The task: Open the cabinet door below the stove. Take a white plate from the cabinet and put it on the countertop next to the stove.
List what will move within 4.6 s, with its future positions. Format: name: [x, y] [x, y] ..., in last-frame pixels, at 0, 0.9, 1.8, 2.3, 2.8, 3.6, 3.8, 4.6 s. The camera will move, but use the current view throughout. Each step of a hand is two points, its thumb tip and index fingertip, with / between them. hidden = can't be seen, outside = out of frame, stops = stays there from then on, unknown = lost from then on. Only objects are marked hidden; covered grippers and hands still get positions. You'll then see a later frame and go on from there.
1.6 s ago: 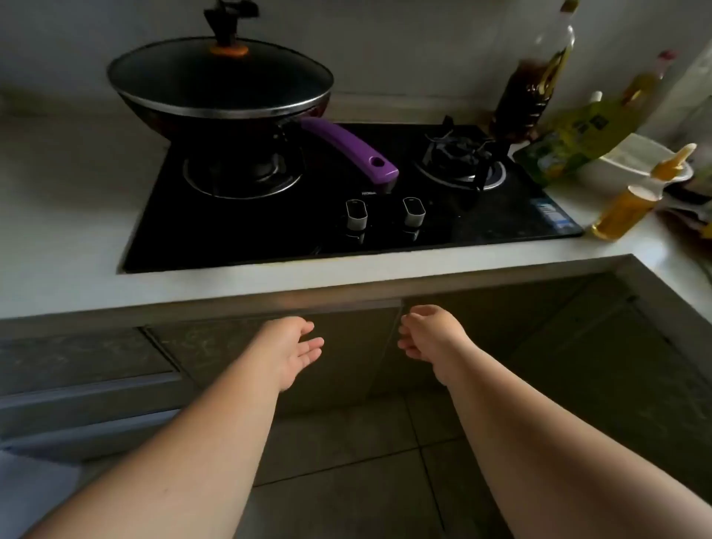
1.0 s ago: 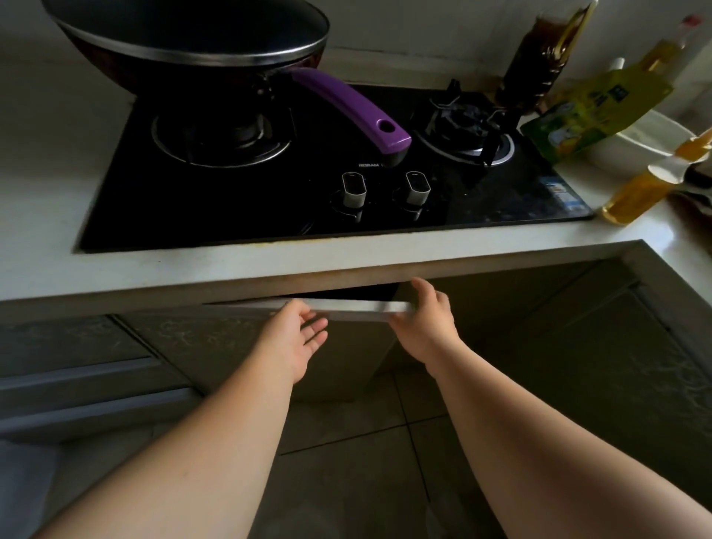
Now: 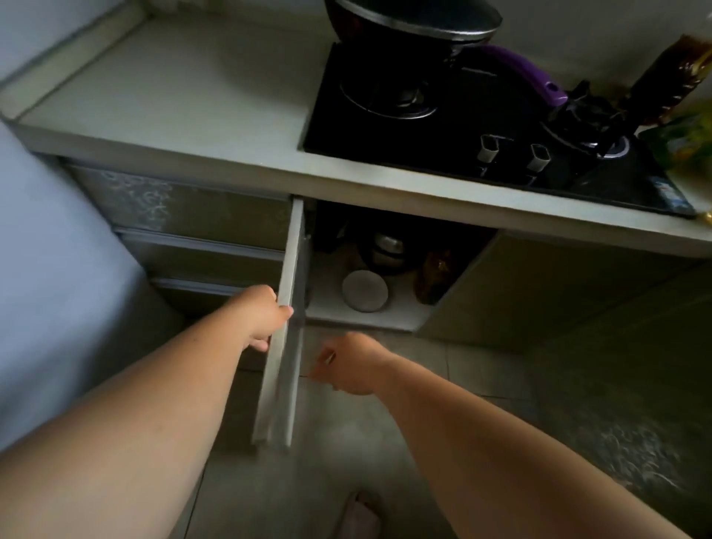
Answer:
olive-green cabinet door: [286, 328] [221, 303] stops
white plate with dark rim: [365, 290] [365, 290] [365, 290] [365, 290] [364, 295] [374, 284] [376, 278] [283, 137]
left hand: [291, 304]/[278, 307] [350, 278]/[348, 272] [342, 297]/[344, 298] [330, 310]/[334, 311] [327, 312]/[332, 313] [337, 290]/[338, 288] [333, 287]/[336, 286] [219, 154]/[233, 145]
right hand: [307, 370]/[315, 367] [395, 297]/[395, 304] [382, 309]/[379, 310] [372, 309]/[372, 309] [373, 308]/[372, 314] [409, 300]/[406, 295] [419, 293]/[413, 286] [346, 151]/[333, 152]

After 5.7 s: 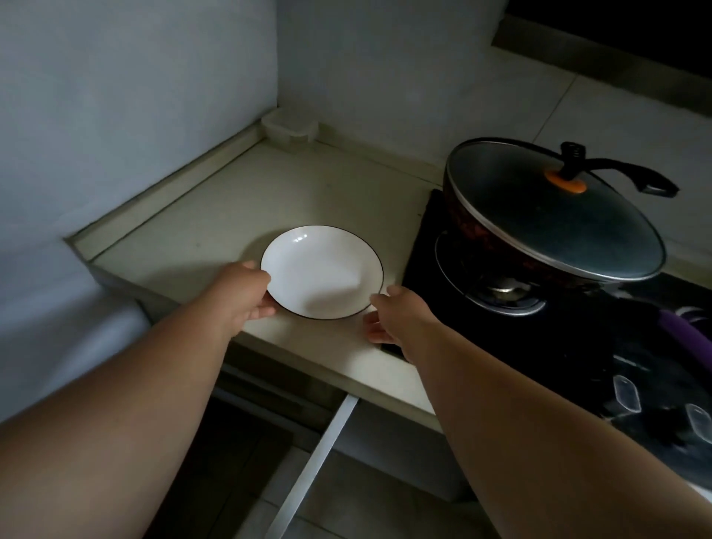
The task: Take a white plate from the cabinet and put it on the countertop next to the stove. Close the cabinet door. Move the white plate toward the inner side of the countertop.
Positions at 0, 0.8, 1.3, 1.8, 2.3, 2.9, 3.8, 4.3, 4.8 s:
olive-green cabinet door: [310, 472] outside outside [449, 523] [448, 490] [453, 491] [380, 445] [380, 445] hidden
white plate with dark rim: [322, 271] [325, 277] [325, 277] [325, 277] [325, 277] [325, 277] [320, 272] [324, 273] [328, 224]
left hand: [264, 278]/[258, 264] outside outside outside/[499, 514] [474, 514]/[462, 481] [428, 485]/[423, 455] [262, 249]/[257, 243] [261, 252]/[281, 256] [272, 217]/[296, 210]
right hand: [374, 299]/[383, 288] outside/[423, 536] outside outside outside/[544, 521] [564, 536]/[557, 525] [377, 301]/[379, 297] [372, 291]/[373, 303] [368, 249]/[365, 242]

